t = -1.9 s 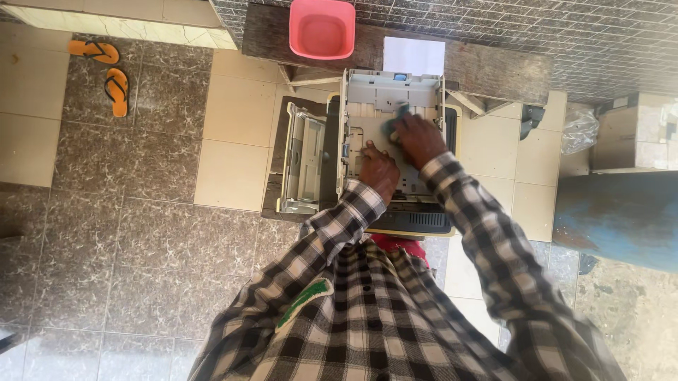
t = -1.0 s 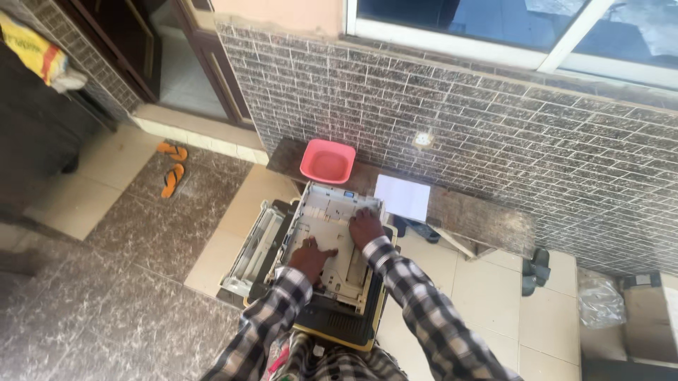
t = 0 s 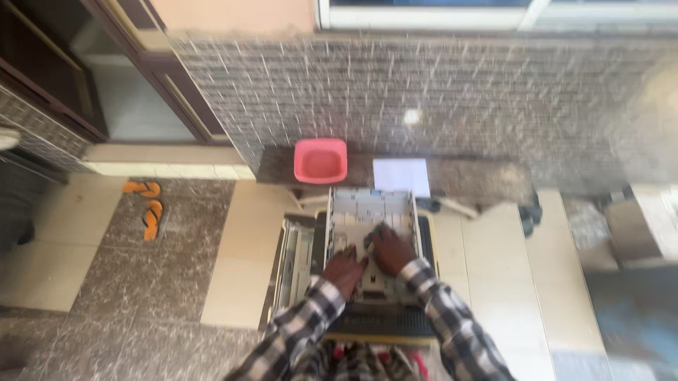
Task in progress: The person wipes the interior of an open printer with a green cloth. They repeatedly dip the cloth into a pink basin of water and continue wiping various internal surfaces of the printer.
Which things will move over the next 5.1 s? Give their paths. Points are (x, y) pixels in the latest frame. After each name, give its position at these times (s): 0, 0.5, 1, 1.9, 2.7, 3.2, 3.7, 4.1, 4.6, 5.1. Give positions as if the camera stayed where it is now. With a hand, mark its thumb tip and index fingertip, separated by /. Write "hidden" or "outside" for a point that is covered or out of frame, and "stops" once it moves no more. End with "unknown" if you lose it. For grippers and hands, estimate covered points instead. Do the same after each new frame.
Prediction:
green cloth: (374, 239) (375, 264) (370, 250) (384, 240) (385, 241) (393, 225) (383, 273) (378, 221) (367, 229) (341, 243)
left hand: (357, 273)/(366, 253) (349, 258)/(354, 240) (348, 274)/(354, 231) (348, 284)/(357, 236) (359, 258)/(362, 239) (360, 260)/(360, 241) (352, 260)/(368, 236) (364, 255)/(362, 240) (394, 278)/(372, 261) (400, 306)/(393, 277)
right hand: (376, 255)/(372, 235) (381, 263)/(380, 251) (375, 255)/(367, 246) (386, 253)/(380, 243) (394, 261)/(387, 245) (393, 254)/(388, 237) (390, 274)/(382, 262) (390, 246)/(372, 228) (380, 244)/(370, 232) (348, 262)/(345, 249)

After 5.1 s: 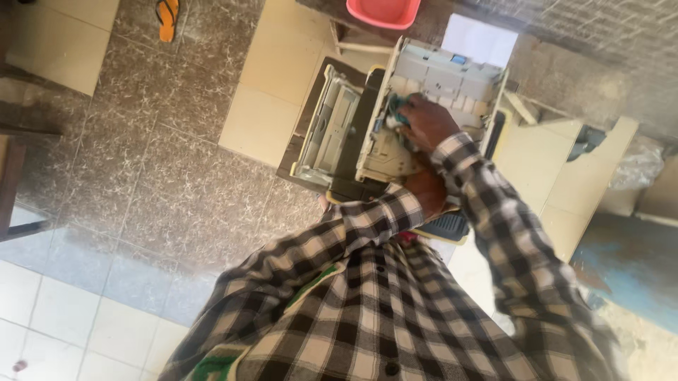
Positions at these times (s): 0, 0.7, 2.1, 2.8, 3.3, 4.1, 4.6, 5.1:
green cloth: (398, 110) (387, 136) (429, 97) (449, 89) (430, 102) (430, 75) (426, 72) (427, 66)
left hand: (441, 197)/(444, 165) (430, 206)/(441, 181) (435, 214)/(429, 162) (429, 187)/(430, 150) (418, 189)/(411, 151) (427, 194)/(426, 155) (422, 198)/(417, 161) (402, 200)/(407, 166)
right hand: (400, 135)/(401, 119) (394, 149)/(385, 135) (441, 115)/(432, 93) (444, 111)/(440, 95) (437, 115)/(437, 94) (428, 89)/(419, 76) (423, 98)/(416, 77) (418, 103)/(417, 76)

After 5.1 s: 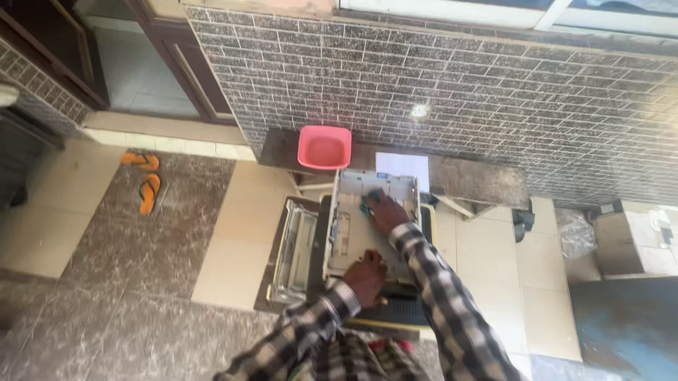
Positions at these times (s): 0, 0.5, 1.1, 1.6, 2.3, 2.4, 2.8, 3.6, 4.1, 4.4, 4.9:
green cloth: (371, 201) (367, 250) (363, 217) (369, 232) (381, 208) (381, 216) (380, 259) (382, 209) (394, 208) (392, 224) (371, 240)
left hand: (385, 311)/(379, 278) (387, 319)/(376, 289) (410, 316)/(387, 277) (401, 298)/(372, 281) (400, 318)/(384, 286) (402, 323)/(389, 285) (402, 330)/(393, 289) (397, 323)/(393, 290) (395, 317)/(393, 286) (399, 317)/(397, 286) (401, 322)/(392, 306)
right hand: (373, 227)/(366, 210) (378, 263)/(368, 252) (369, 247)/(364, 235) (381, 252)/(369, 237) (386, 227)/(383, 220) (387, 229)/(385, 222) (392, 270)/(384, 258) (393, 225)/(385, 207) (396, 227)/(396, 207) (394, 244)/(387, 225) (382, 242)/(372, 232)

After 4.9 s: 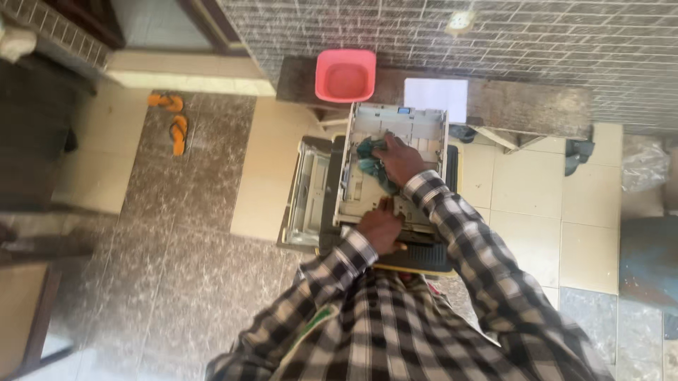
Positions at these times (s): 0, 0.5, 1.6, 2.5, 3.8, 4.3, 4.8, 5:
green cloth: (373, 159) (358, 170) (395, 159) (395, 149) (381, 195) (393, 200) (387, 183) (390, 163)
left hand: (396, 242)/(389, 226) (390, 227)/(390, 213) (405, 207)/(394, 201) (366, 196)/(376, 163) (363, 198)/(385, 159) (355, 205)/(377, 157) (364, 205)/(381, 157) (363, 202)/(379, 156)
right hand: (385, 162)/(375, 150) (372, 184)/(360, 174) (411, 179)/(397, 165) (410, 153)/(400, 140) (393, 198)/(375, 186) (413, 199)/(396, 202) (396, 182)/(379, 172) (396, 171)/(384, 158)

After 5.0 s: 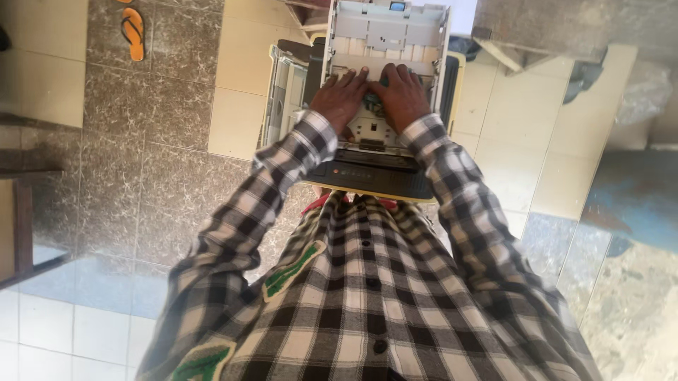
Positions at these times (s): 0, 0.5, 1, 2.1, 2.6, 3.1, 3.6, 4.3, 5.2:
green cloth: (377, 95) (384, 128) (387, 97) (478, 101) (442, 124) (444, 164) (489, 82) (434, 157) (445, 113)
left hand: (345, 140)/(365, 87) (349, 113)/(364, 82) (348, 134)/(364, 81) (351, 124)/(327, 94) (339, 117)/(309, 83) (346, 120)/(313, 81) (347, 124)/(318, 84) (341, 123)/(316, 84) (341, 126)/(310, 86)
right hand: (383, 105)/(370, 90) (393, 138)/(385, 121) (402, 117)/(393, 88) (481, 100)/(497, 84) (441, 142)/(441, 127) (445, 169)/(445, 152) (497, 102)/(524, 66) (435, 163)/(433, 149) (446, 121)/(440, 109)

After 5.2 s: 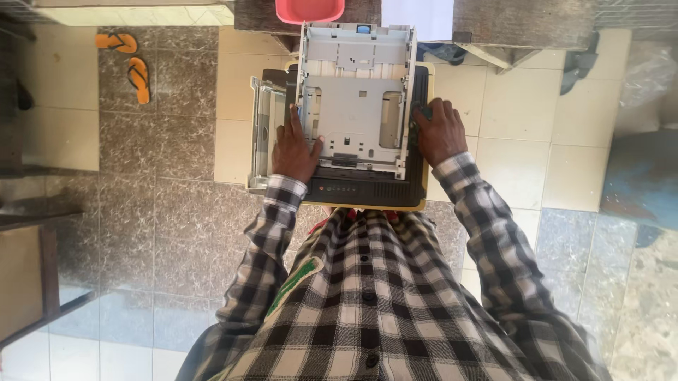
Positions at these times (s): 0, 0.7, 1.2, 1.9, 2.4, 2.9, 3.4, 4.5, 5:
green cloth: (421, 119) (422, 91) (411, 56) (345, 126) (319, 139) (240, 82) (288, 70) (293, 59) (293, 61)
left hand: (322, 139)/(288, 106) (320, 139)/(287, 106) (316, 151)/(281, 119) (319, 157)/(282, 127) (293, 143)/(274, 118) (241, 78)/(231, 69) (291, 58)/(288, 45) (300, 38)/(305, 17) (298, 33)/(300, 17)
right hand: (422, 126)/(416, 115) (420, 98)/(414, 82) (419, 59)/(409, 39) (358, 152)/(338, 136) (322, 129)/(333, 115) (286, 137)/(285, 126) (375, 127)/(387, 105) (388, 136)/(392, 109) (381, 137)/(393, 110)

